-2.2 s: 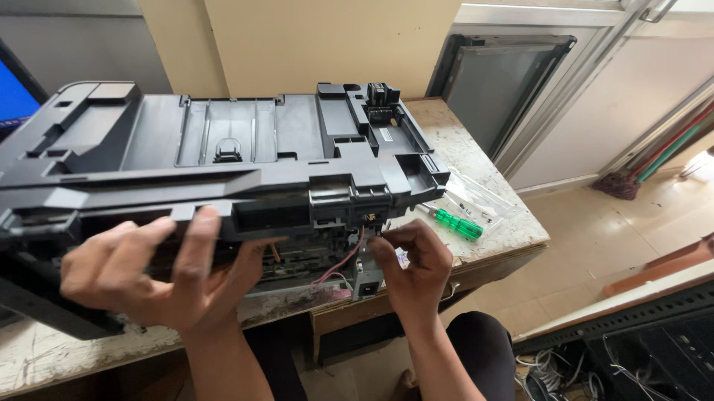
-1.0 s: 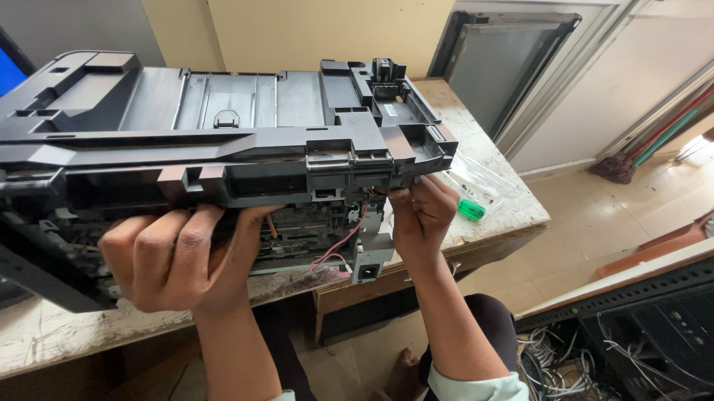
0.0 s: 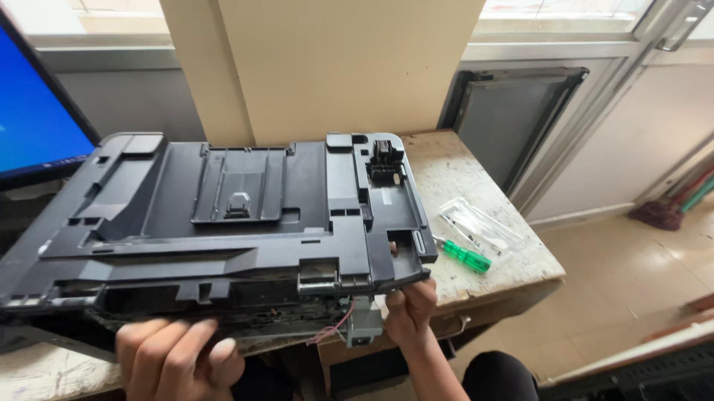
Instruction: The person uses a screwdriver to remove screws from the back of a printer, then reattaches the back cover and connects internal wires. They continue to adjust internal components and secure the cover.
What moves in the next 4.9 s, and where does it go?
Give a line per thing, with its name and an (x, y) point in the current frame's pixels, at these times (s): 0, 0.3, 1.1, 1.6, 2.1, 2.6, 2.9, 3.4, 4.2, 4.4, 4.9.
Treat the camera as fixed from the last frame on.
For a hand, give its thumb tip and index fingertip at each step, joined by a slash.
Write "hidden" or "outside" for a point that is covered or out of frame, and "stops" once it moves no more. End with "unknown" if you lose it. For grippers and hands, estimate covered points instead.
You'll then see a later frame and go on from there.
black printer top cover: (240, 223) (244, 228) (257, 214) (259, 213) (253, 212) (252, 208) (253, 208) (247, 211) (254, 213) (250, 210) (260, 218)
black paper tray flap: (240, 185) (240, 185) (259, 121) stops
left hand: (234, 322)/(211, 320) (203, 219)/(191, 211) (255, 92)/(220, 71) (137, 211)/(55, 212) (164, 177)/(143, 154) (168, 136)/(157, 123) (165, 140)/(160, 131) (195, 155)/(193, 133) (385, 148)/(371, 134) (383, 116)/(358, 109) (391, 139)/(370, 109)
right hand: (385, 290)/(382, 283) (384, 287)/(378, 277) (385, 281)/(377, 262) (389, 280)/(377, 266) (389, 279)/(377, 267) (387, 280)/(377, 269) (388, 279)/(377, 269) (387, 283)/(375, 272) (385, 278)/(374, 266) (384, 279)/(372, 269) (399, 270)/(376, 270)

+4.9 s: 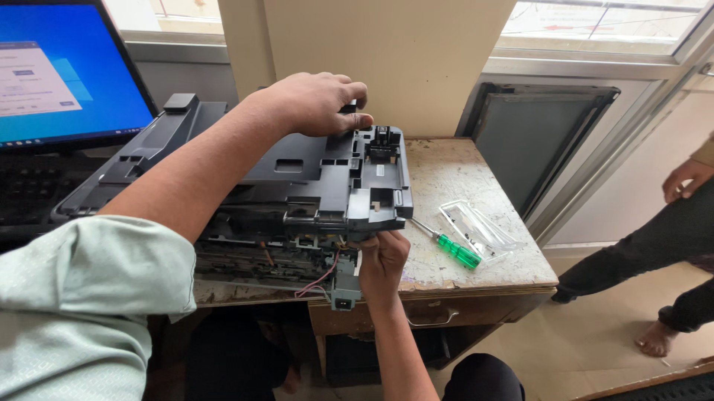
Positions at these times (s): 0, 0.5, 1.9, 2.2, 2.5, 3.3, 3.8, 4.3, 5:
black printer top cover: (257, 176) (245, 172) (242, 171) stops
pink wire with white connector: (319, 278) (319, 278) (335, 311) (317, 306) (341, 309) (374, 307) (280, 273) (299, 290) (313, 299)
left hand: (372, 120)/(361, 95) (258, 255)/(220, 254) (259, 243)/(225, 258) (260, 243)/(224, 260) (261, 241)/(224, 260) (262, 239)/(231, 258) stops
right hand: (367, 233)/(353, 235) (371, 234)/(353, 239) (338, 259)/(341, 256) (331, 257)/(334, 253) (337, 249)/(344, 247) (356, 248)/(365, 259) (318, 252)/(330, 243) (342, 247)/(350, 252) (337, 242)/(347, 264)

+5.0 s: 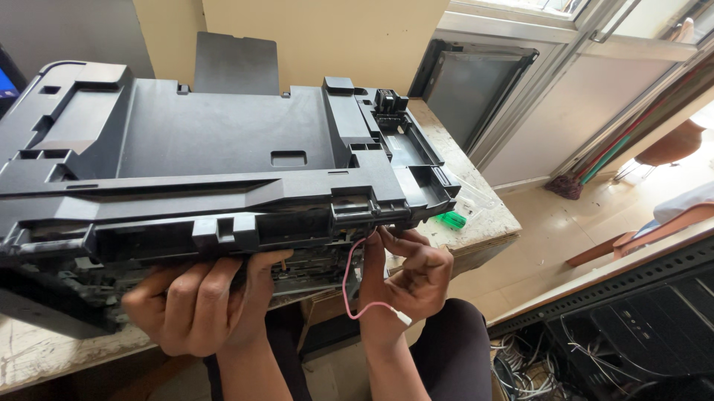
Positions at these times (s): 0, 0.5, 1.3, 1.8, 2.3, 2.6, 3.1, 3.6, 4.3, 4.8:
pink wire with white connector: (349, 303) (351, 293) (349, 288) (380, 275) (355, 292) (353, 283) (369, 270) (373, 274) (357, 303) (380, 288)
right hand: (372, 234)/(399, 258) (374, 226)/(403, 246) (327, 259)/(336, 248) (362, 253)/(352, 244) (348, 271)/(343, 256) (348, 271)/(342, 255) (351, 273)/(342, 254) (357, 277)/(352, 262) (331, 255)/(353, 280) (350, 242)/(366, 245)

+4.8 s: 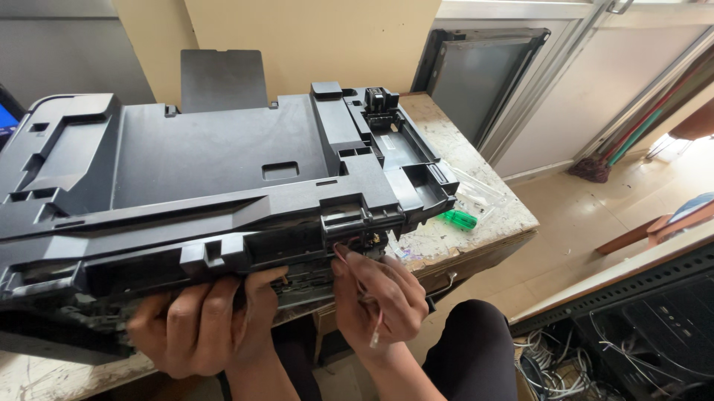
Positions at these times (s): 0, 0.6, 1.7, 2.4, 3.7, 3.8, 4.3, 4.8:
pink wire with white connector: (374, 303) (379, 287) (362, 294) (385, 284) (372, 274) (368, 271) (333, 299) (350, 280)
left hand: (261, 263)/(232, 289) (258, 260)/(232, 283) (262, 251)/(239, 277) (274, 251)/(238, 279) (260, 252)/(231, 281) (260, 252)/(229, 284) (255, 256)/(237, 276) (263, 256)/(231, 287)
right hand: (341, 255)/(355, 258) (343, 241)/(353, 260) (331, 246)/(339, 239) (350, 235)/(358, 230) (326, 260)/(328, 248) (324, 258)/(324, 247) (312, 263)/(315, 245) (326, 244)/(336, 240)

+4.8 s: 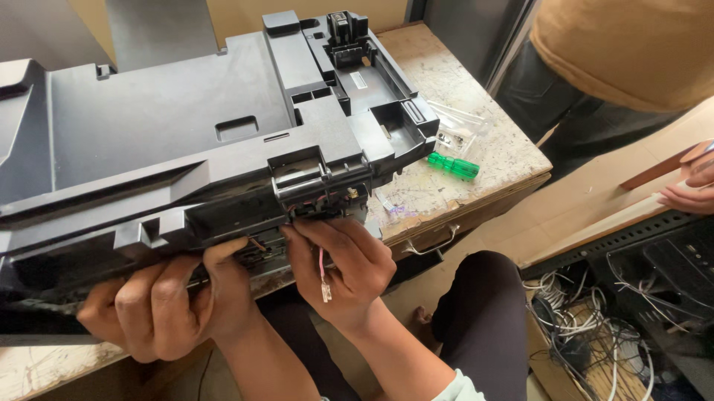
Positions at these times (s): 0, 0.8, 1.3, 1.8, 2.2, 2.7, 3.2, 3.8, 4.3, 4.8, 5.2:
pink wire with white connector: (321, 263) (307, 278) (312, 271) (315, 265) (318, 260) (314, 267) (307, 270) (315, 267) (316, 262) (308, 243) (311, 245)
left hand: (226, 239)/(198, 272) (221, 239)/(197, 272) (257, 236)/(210, 277) (307, 224)/(266, 256) (296, 228)/(270, 255) (260, 252)/(260, 269) (286, 237)/(262, 264) (283, 232)/(265, 260) (275, 238)/(275, 252) (288, 244)/(277, 258) (299, 237)/(277, 251)
right hand: (294, 223)/(303, 219) (307, 247)/(292, 229) (316, 253)/(297, 236) (322, 246)/(306, 246) (318, 247)/(311, 237) (309, 256)/(303, 242) (314, 259)/(301, 255) (310, 245)/(304, 242) (309, 242)/(309, 239) (311, 241)/(312, 255) (317, 271)/(311, 234)

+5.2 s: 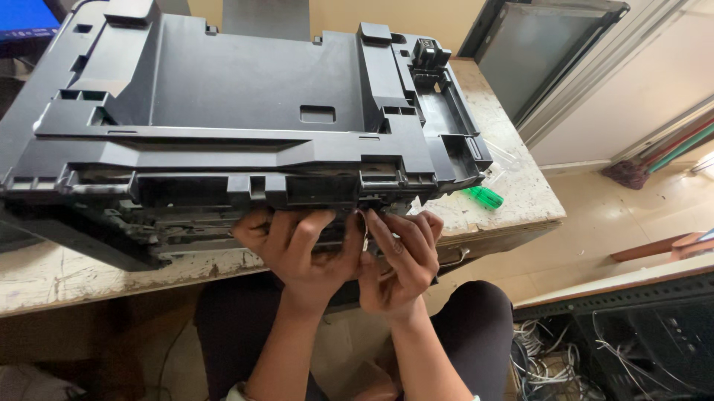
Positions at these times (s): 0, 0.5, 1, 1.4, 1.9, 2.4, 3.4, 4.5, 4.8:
black printer top cover: (262, 117) (266, 121) (262, 119) (264, 119) (261, 125) (261, 125) (260, 124) (265, 121) (276, 114)
pink wire with white connector: (364, 223) (369, 206) (371, 203) (371, 203) (363, 212) (364, 211) (373, 209) (375, 207) hidden
left hand: (351, 215)/(334, 222) (360, 214)/(355, 215) (349, 220)/(358, 224) (338, 221)/(356, 216) (340, 221)/(349, 217) (338, 219)/(348, 221) (340, 220)/(363, 212) (360, 211)/(366, 209) (353, 202)/(359, 202)
right hand: (364, 246)/(368, 213) (379, 216)/(384, 213) (388, 217)/(386, 203) (390, 218)/(387, 204) (378, 215)/(381, 210) (381, 215)/(383, 208) (391, 227)/(383, 205) (390, 219)/(384, 210) (396, 244)/(415, 242)

